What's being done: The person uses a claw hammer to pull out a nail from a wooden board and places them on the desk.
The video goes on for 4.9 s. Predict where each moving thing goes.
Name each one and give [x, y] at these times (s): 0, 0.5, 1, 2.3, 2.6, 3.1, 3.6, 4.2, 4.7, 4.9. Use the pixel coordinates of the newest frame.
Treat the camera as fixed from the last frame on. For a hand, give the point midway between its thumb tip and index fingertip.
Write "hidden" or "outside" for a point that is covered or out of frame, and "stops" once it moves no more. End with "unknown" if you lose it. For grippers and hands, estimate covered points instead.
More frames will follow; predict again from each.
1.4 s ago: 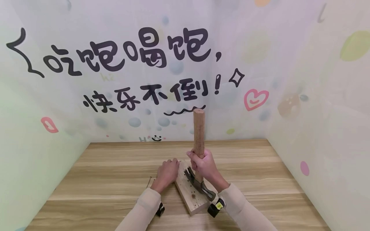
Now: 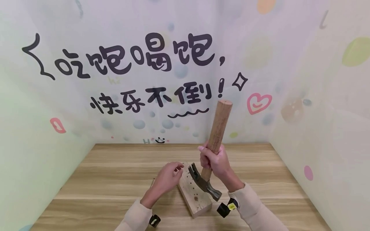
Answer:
claw hammer with wooden handle: [212, 151] [213, 152] [212, 155] [210, 159] [208, 161] [208, 162] stops
thin metal nail: [193, 171] [192, 174] [191, 176] [163, 169] [155, 172] [149, 177] hidden hidden hidden hidden
left hand: [183, 169] [191, 178] [190, 180] [166, 171] [156, 173] [150, 178] [149, 180] [149, 180] [149, 181] [150, 178]
right hand: [202, 151] [203, 152] [202, 154] [200, 158] [198, 160] [197, 163] stops

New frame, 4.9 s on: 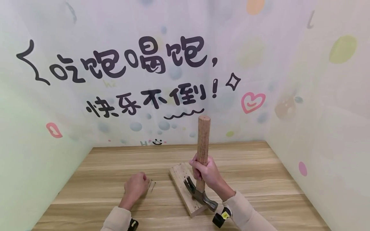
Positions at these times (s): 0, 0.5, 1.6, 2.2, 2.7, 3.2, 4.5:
claw hammer with wooden handle: [202, 164] [202, 164] [218, 160] [228, 162] [227, 166] [229, 165] [231, 171]
left hand: [148, 179] [165, 167] [179, 166] stops
right hand: [192, 165] [193, 165] [210, 157] [220, 156] [219, 160] [222, 159] [228, 165]

